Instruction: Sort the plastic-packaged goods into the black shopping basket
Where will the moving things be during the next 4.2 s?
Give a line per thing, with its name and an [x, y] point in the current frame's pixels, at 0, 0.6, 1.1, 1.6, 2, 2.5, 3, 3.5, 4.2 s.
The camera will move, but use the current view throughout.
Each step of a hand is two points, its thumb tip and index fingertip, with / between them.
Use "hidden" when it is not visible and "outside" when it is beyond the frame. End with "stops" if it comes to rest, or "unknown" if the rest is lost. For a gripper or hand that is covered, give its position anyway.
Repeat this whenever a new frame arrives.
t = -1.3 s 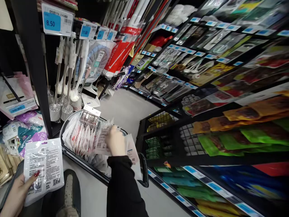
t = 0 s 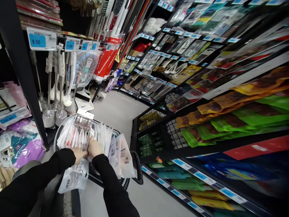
white plastic packet with black printed text: [75, 175] [62, 163] [60, 177] [63, 166] [129, 154] [103, 139] hidden hidden hidden
bunch of red-and-white plastic packets: [79, 139] [79, 139] [79, 139] [79, 139] [79, 139] [79, 139] [79, 139] [85, 138] [85, 136]
left hand: [79, 159]/[85, 154] [47, 157]/[53, 152] [62, 175]/[61, 159] [63, 165]/[61, 151] [94, 152]/[95, 146] [89, 142]/[86, 141] [97, 138]/[94, 137] [72, 135]/[71, 129] [72, 138]/[73, 137]
right hand: [92, 144]/[91, 138] [88, 149]/[87, 145] [61, 189]/[57, 174] [51, 190]/[62, 164] [132, 154]/[132, 151] [105, 145]/[104, 141] [95, 145]/[95, 144] [90, 139]/[96, 139] [91, 142]/[92, 141]

